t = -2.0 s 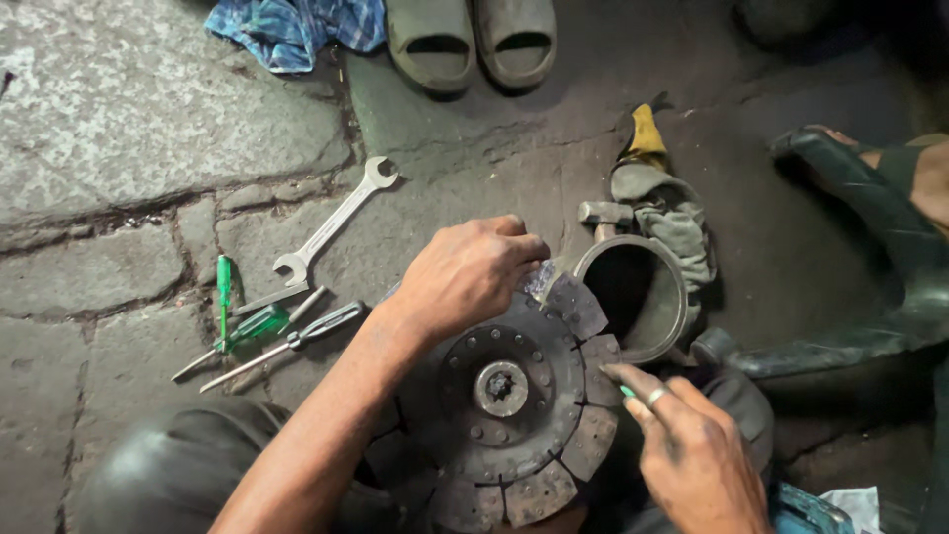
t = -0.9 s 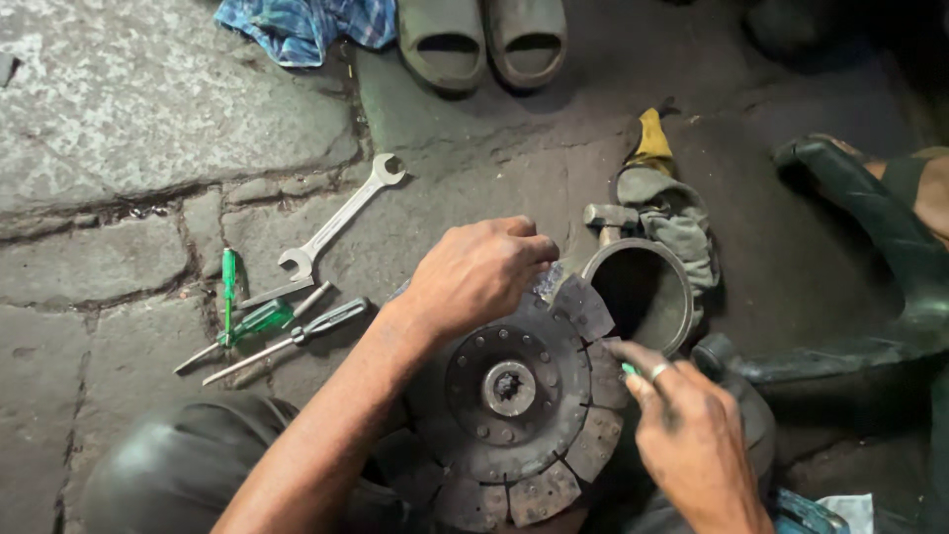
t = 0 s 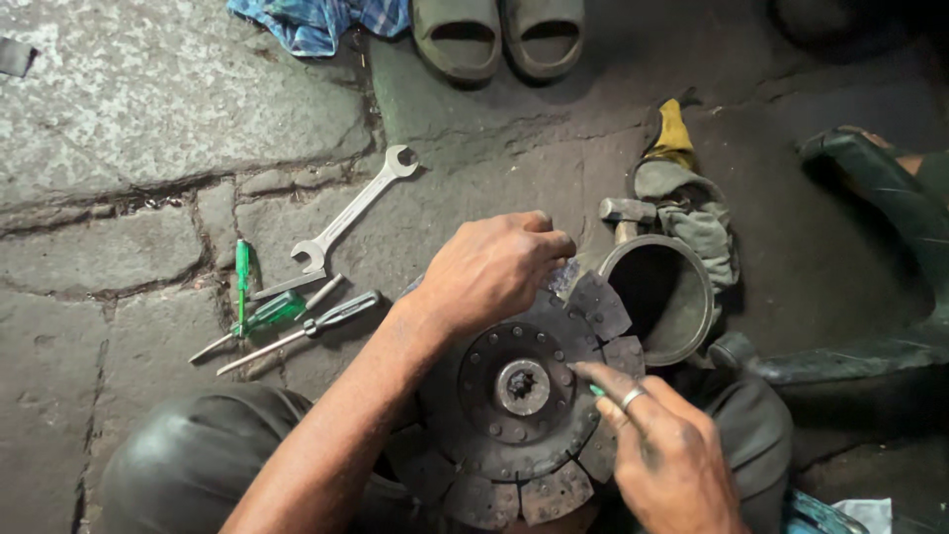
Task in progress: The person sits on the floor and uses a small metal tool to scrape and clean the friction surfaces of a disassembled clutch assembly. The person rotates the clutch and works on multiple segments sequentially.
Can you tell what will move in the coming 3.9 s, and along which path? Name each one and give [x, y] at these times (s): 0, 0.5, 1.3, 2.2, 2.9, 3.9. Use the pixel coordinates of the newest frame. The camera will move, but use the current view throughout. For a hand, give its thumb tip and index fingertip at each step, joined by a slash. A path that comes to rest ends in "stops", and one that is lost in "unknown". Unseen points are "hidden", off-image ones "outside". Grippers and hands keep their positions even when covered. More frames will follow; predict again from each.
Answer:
small green-handled metal scraper: [598, 392] [598, 405] [586, 406] [576, 418] [572, 422] [546, 426]
right hand: [609, 408]/[585, 356] [616, 425]/[579, 359] [603, 417]/[574, 360] [591, 434]/[567, 384] [593, 451]/[558, 383] [559, 441]/[544, 397]

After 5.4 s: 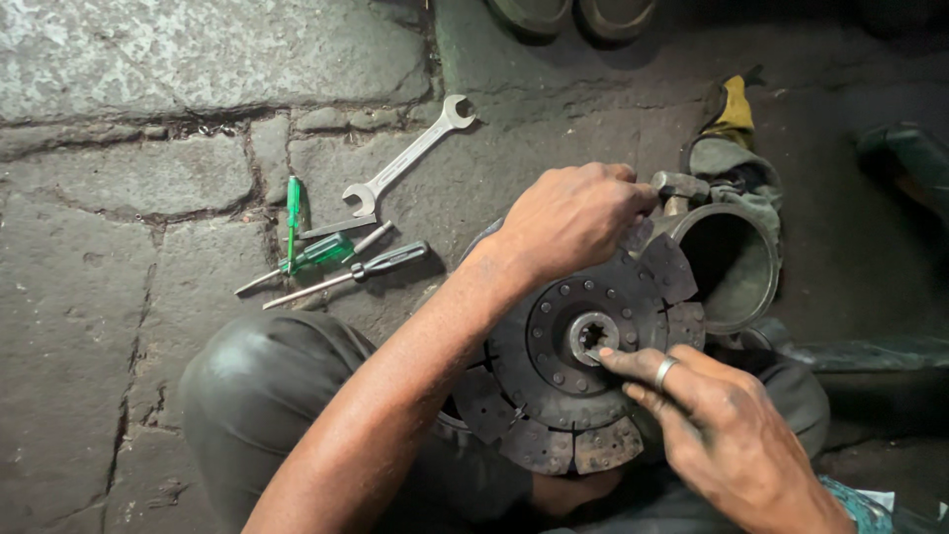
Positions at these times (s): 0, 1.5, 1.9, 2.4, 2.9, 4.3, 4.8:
small green-handled metal scraper: [623, 377] [623, 355] [610, 394] [602, 406] [608, 398] [591, 399] [618, 401]
left hand: [637, 219]/[650, 209] [629, 221]/[648, 212] [631, 224]/[648, 208] [626, 211]/[602, 210] [628, 209]/[606, 202] stops
right hand: [647, 404]/[612, 355] [644, 378]/[607, 327] [633, 416]/[595, 352] [599, 444]/[574, 374] [627, 446]/[599, 386] [625, 437]/[589, 380] [640, 443]/[613, 380]

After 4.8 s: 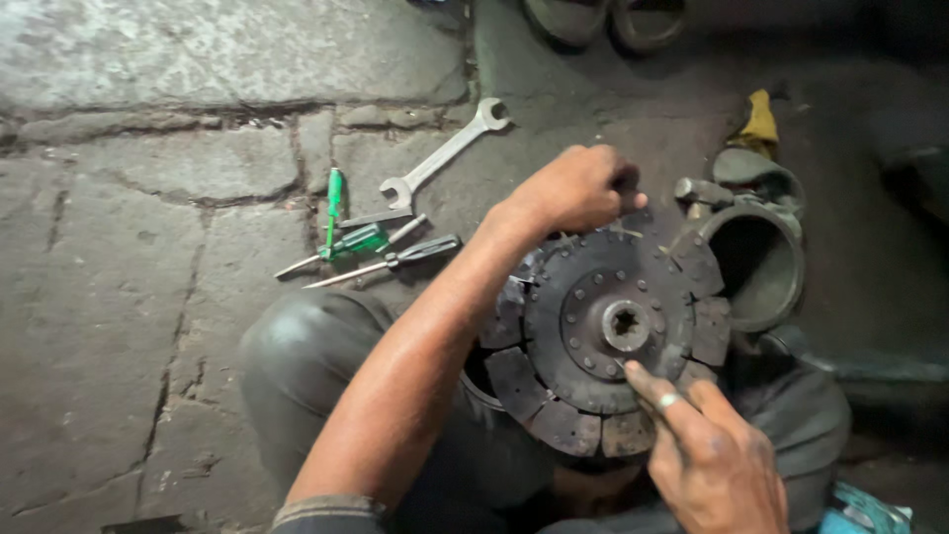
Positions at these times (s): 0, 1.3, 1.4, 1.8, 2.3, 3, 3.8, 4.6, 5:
small green-handled metal scraper: [636, 384] [660, 393] [662, 392] [660, 400] [664, 393] [669, 383] [657, 377] [653, 375] [649, 371]
right hand: [658, 424]/[631, 363] [659, 399]/[659, 366] [655, 397]/[658, 370] [678, 411]/[665, 379] [641, 406]/[639, 380] [671, 407]/[664, 368] [664, 406]/[658, 362] stops

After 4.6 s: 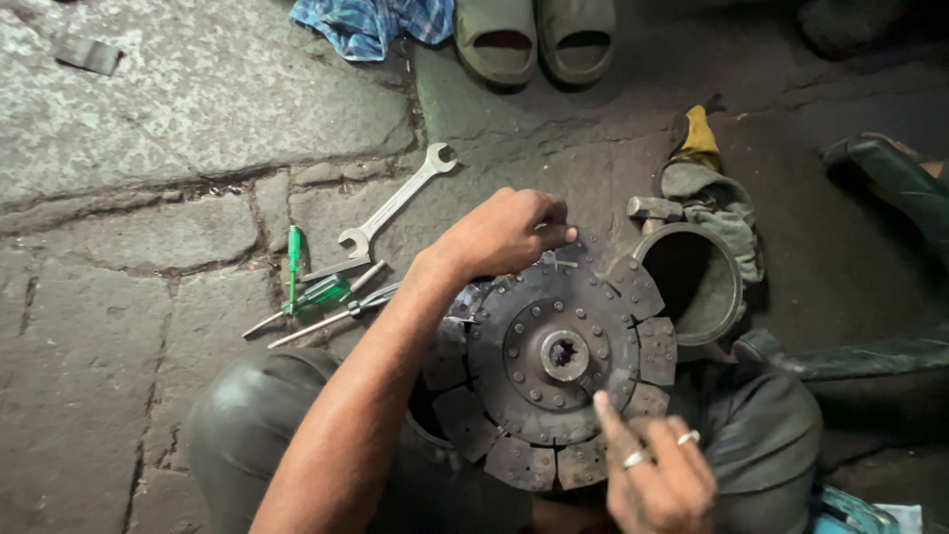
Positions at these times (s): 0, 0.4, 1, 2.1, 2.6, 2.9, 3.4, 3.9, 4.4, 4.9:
small green-handled metal scraper: [603, 405] [600, 401] [602, 409] [631, 400] [615, 395] [649, 421] [637, 428] [639, 428] [618, 444] [635, 421]
left hand: [573, 238]/[557, 234] [573, 230]/[554, 225] [579, 216]/[544, 226] [600, 232]/[556, 250] stops
right hand: [618, 433]/[606, 391] [619, 438]/[605, 391] [623, 435]/[610, 394] [645, 422]/[628, 390] [645, 418]/[617, 379] [664, 433]/[631, 392] [646, 458]/[626, 419] [640, 464]/[626, 425] [637, 459]/[627, 430] [626, 443]/[640, 465]

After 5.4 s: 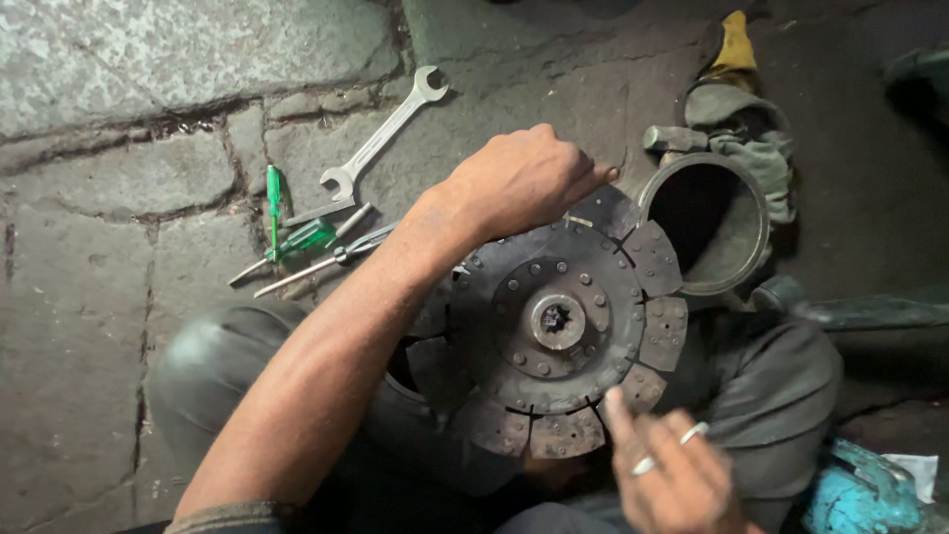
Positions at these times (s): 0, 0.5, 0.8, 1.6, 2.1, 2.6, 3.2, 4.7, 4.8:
small green-handled metal scraper: [620, 406] [637, 403] [631, 404] [619, 418] [604, 427] [608, 418] [599, 424] [592, 425] [608, 408]
right hand: [633, 429]/[626, 385] [632, 439]/[629, 397] [635, 427]/[630, 386] [628, 439]/[619, 404] [609, 449]/[610, 417] [604, 439]/[607, 405] [596, 444]/[602, 403] stops

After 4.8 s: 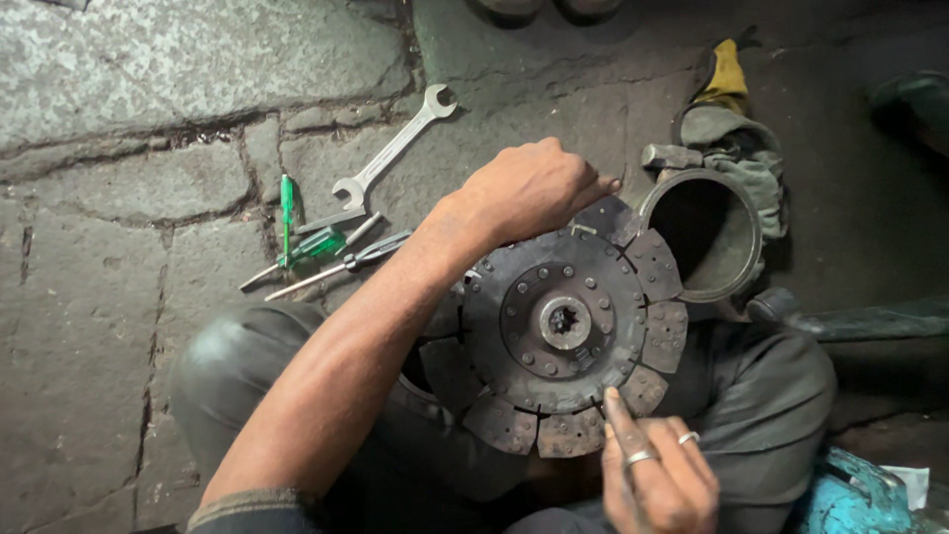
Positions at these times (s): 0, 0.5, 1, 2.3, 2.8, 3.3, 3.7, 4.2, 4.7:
small green-handled metal scraper: [612, 409] [595, 427] [617, 469] [616, 444] [593, 422] [594, 414] [605, 416] [615, 402] [596, 415]
right hand: [602, 444]/[604, 403] [599, 446]/[601, 408] [607, 455]/[601, 427] [612, 467]/[600, 433] [624, 477]/[591, 424] [608, 461]/[591, 410] [620, 465]/[601, 407] [617, 476]/[600, 408] [618, 481]/[604, 417]

